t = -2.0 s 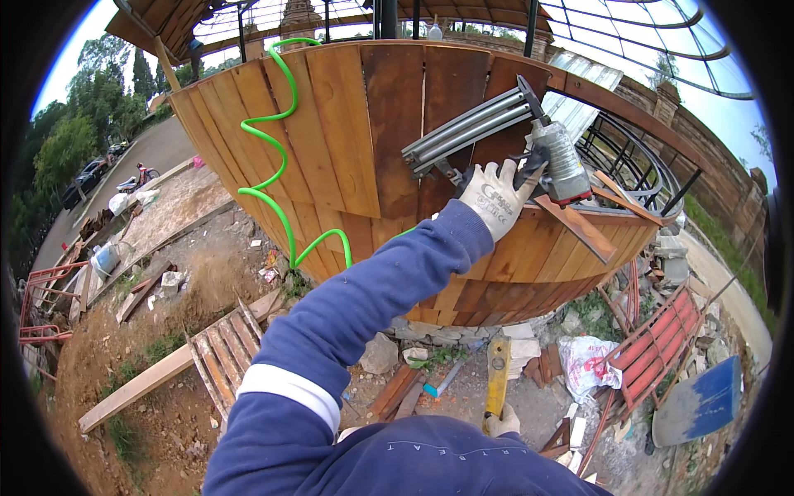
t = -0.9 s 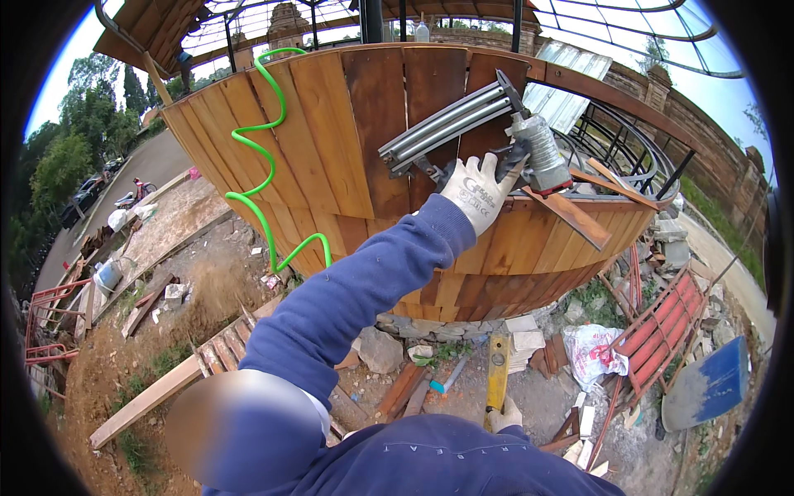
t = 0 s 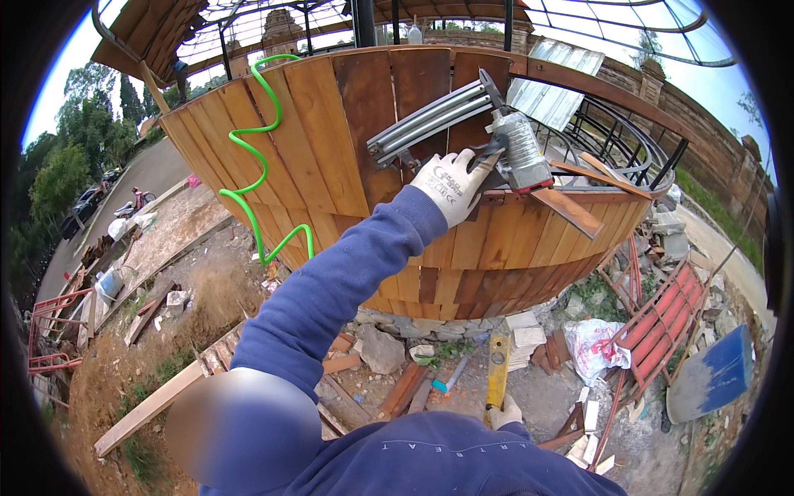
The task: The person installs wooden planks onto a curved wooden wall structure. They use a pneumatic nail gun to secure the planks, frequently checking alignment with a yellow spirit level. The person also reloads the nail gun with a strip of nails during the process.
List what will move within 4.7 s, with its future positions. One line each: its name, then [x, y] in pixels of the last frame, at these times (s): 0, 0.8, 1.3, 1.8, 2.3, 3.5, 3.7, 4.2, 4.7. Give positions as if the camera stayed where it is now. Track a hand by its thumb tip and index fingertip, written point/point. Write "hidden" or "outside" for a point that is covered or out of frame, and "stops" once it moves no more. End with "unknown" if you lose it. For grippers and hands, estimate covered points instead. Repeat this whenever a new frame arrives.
silver pneumatic nail gun with green hose: [489, 136] [410, 128] [410, 130] [403, 127] [407, 131] [423, 131] [435, 134] [488, 158] [456, 144]
yellow spirit level: [498, 372] [506, 378] [505, 378] [496, 374] [501, 375] [510, 382] [512, 378] [584, 333] [572, 193]
left hand: [472, 192]/[490, 147] [385, 134]/[390, 129] [368, 125]/[391, 129] [372, 117]/[389, 125] [365, 115]/[390, 128] [445, 163]/[443, 151] [456, 184]/[446, 159] [469, 210]/[460, 139] [459, 192]/[455, 173]
right hand: [492, 407]/[497, 398] [498, 413]/[503, 405] [498, 412]/[505, 405] [492, 411]/[498, 402] [493, 411]/[499, 404] [497, 416]/[504, 409] [499, 412]/[506, 403] [561, 359]/[580, 336] [538, 245]/[563, 206]

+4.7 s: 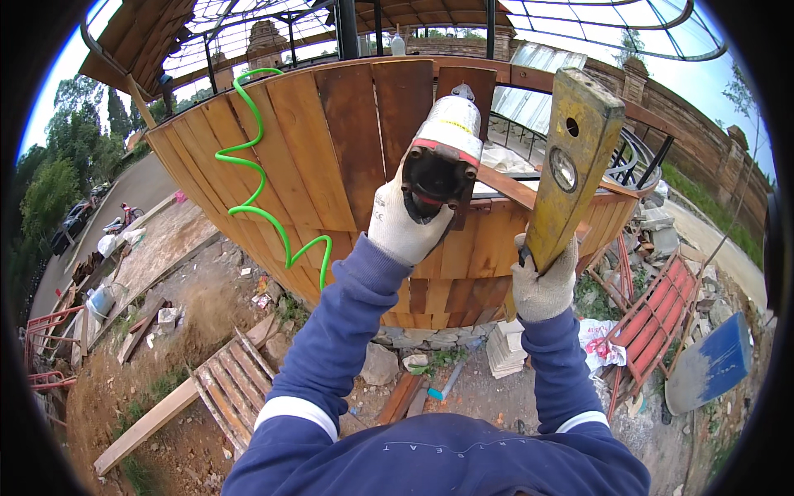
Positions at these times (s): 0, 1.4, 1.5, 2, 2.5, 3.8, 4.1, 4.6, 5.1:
silver pneumatic nail gun with green hose: [443, 155] [328, 370] [323, 379] [315, 360] [324, 330] [415, 385] [417, 388] [403, 389] [322, 433]
yellow spirit level: [561, 198] [531, 179] [503, 175] [529, 181] [548, 195] stops
left hand: [447, 203]/[443, 184] [347, 403]/[335, 378] [345, 407]/[328, 383] [344, 392]/[330, 367] [355, 362]/[352, 357] [366, 410]/[359, 378] [359, 415]/[348, 389] [373, 397]/[369, 352] [325, 409]/[325, 393]
right hand: [529, 251]/[552, 212] [508, 178]/[494, 154] [505, 180]/[487, 157] [542, 176]/[521, 158] [471, 334]/[475, 287] [377, 426]/[383, 398] [371, 435]/[373, 409] [363, 440]/[363, 414] [432, 460]/[438, 443]

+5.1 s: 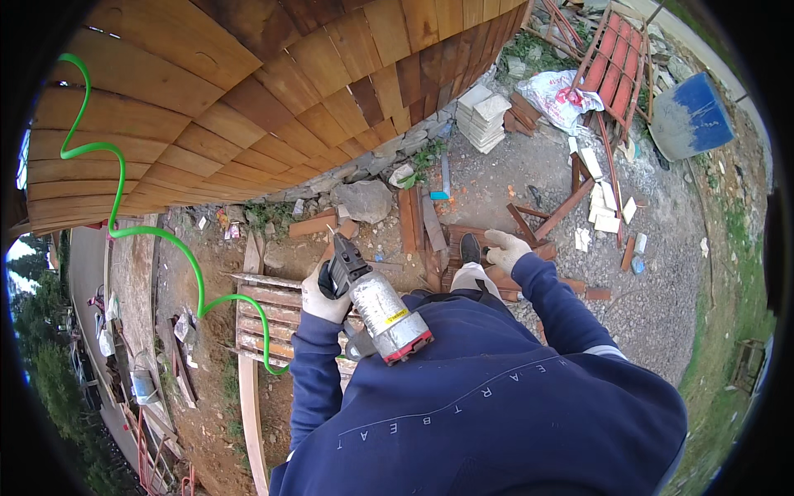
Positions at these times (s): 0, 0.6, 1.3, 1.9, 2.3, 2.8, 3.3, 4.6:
silver pneumatic nail gun with green hose: [376, 308] [383, 288] [378, 251] [398, 243] [389, 263] [387, 262] [404, 269] [394, 306]
left hand: [359, 280]/[347, 263] [370, 269]/[360, 252] [357, 255]/[344, 236] [371, 259]/[360, 244] [364, 274]/[354, 260] [361, 277]/[349, 261] [365, 260]/[351, 242] [362, 277]/[349, 264]
right hand: [489, 262]/[482, 241] [507, 319]/[504, 322] [507, 289]/[503, 292] [406, 219]/[398, 218] [389, 239]/[379, 237] [388, 246]/[375, 243] [559, 277]/[543, 271] [367, 266]/[362, 219]

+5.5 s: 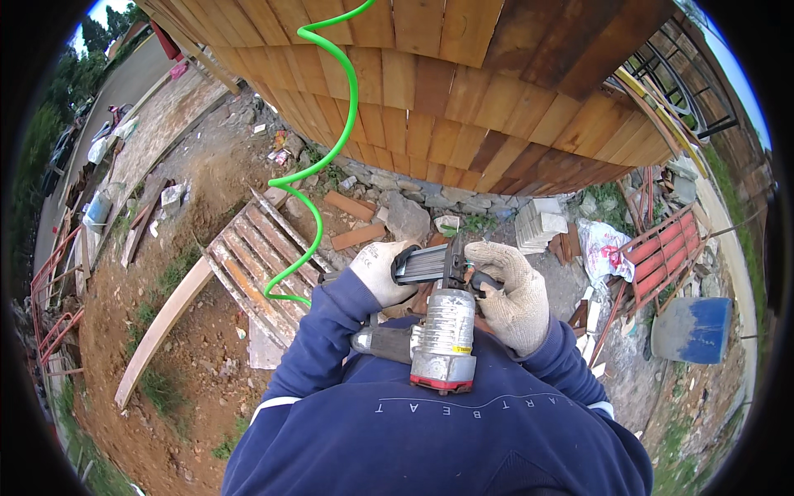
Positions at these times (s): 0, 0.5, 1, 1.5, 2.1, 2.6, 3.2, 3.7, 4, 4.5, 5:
silver pneumatic nail gun with green hose: [444, 317] [447, 320] [442, 322] [441, 318] [450, 316] [448, 324] [454, 331] [453, 335] [456, 336] [450, 333] [450, 340]
left hand: [424, 280]/[419, 264] [432, 293]/[440, 270] [444, 307]/[448, 284] [441, 299]/[445, 276] [432, 283]/[429, 267] [422, 284]/[421, 266] [432, 303]/[435, 285] [430, 292]/[426, 276] [427, 292]/[424, 273] [429, 296]/[432, 277] [438, 314]/[448, 294]
right hand: [479, 283]/[476, 245] [485, 311]/[480, 293] [506, 279]/[497, 264] [508, 283]/[493, 258] [494, 291]/[486, 268] [487, 298]/[486, 282] [498, 307]/[498, 294] [498, 306]/[489, 294] [497, 308]/[491, 299] [501, 308]/[499, 296] [515, 272]/[502, 264]

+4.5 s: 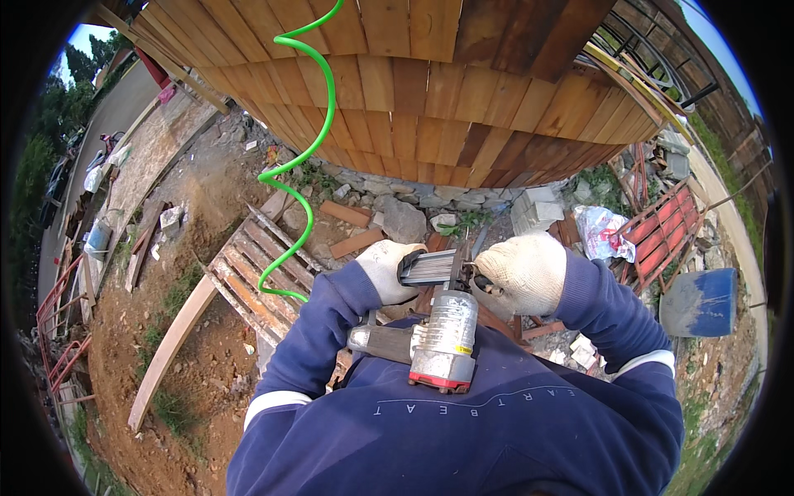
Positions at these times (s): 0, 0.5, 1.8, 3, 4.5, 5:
silver pneumatic nail gun with green hose: [447, 317] [448, 324] [468, 297] [456, 296] [574, 221] [568, 218]
left hand: [424, 284]/[425, 265] [434, 302]/[443, 282] [423, 257]/[421, 235] [452, 271]/[445, 245] [542, 196]/[538, 179] [538, 198]/[536, 176]
right hand: [493, 286]/[491, 274] [503, 250]/[489, 242] [482, 264]/[481, 245] [505, 273]/[496, 245] [597, 198]/[592, 183] [593, 192]/[582, 184]

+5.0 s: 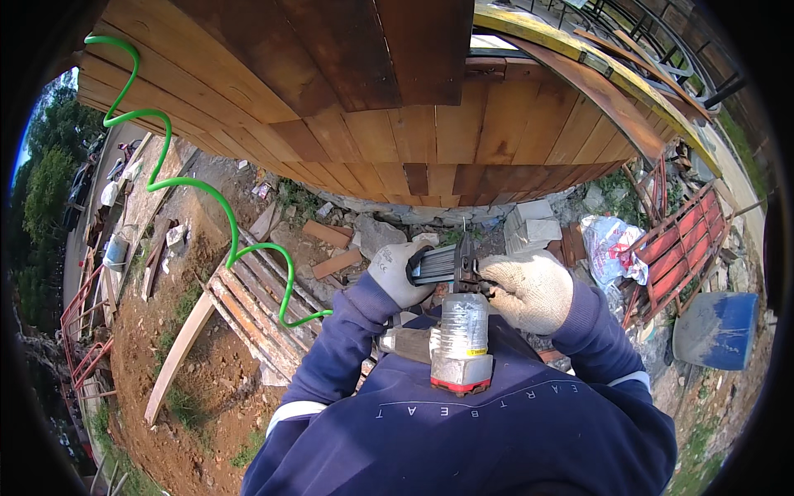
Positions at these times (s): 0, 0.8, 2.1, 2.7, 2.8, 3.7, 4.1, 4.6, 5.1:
silver pneumatic nail gun with green hose: [459, 320] [421, 290] [432, 279] [449, 286] [450, 288] [459, 289] [455, 287] [453, 275] [526, 191]
left hand: [436, 279]/[437, 249] [401, 251]/[397, 229] [418, 254]/[421, 227] [426, 261]/[425, 237] [426, 261]/[426, 236] [433, 266]/[437, 233] [429, 263]/[431, 235] [423, 241]/[421, 215] [494, 163]/[484, 144]
right hand: [495, 293]/[483, 277] [447, 265]/[442, 252] [480, 227]/[456, 206] [480, 247]/[468, 227] [483, 246]/[470, 228] [488, 225]/[475, 195] [494, 213]/[481, 183] [481, 253]/[463, 218] [496, 230]/[507, 196]

